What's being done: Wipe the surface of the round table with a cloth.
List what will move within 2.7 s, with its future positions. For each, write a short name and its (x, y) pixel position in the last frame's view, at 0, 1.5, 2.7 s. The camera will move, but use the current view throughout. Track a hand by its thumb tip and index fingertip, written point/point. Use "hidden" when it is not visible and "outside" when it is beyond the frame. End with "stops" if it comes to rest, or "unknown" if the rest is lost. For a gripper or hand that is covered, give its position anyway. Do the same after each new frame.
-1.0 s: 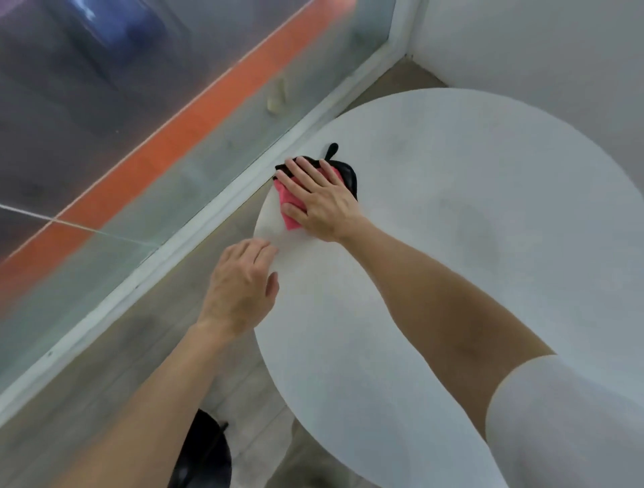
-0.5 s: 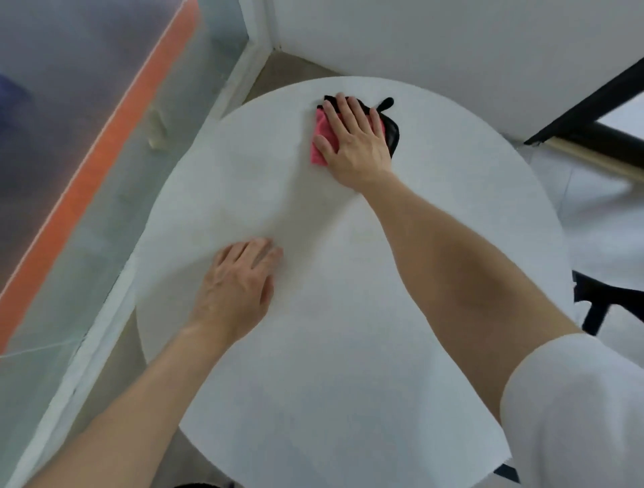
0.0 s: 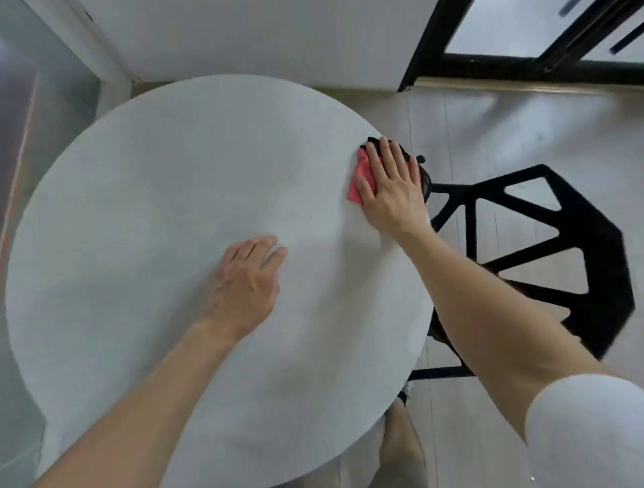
pink cloth with black trim: (387, 173) (319, 302) (303, 418)
left hand: (272, 275)/(279, 251) (291, 321)/(275, 318) (270, 382)/(249, 362)
right hand: (360, 173)/(373, 142) (324, 275)/(321, 245) (331, 363)/(349, 357)

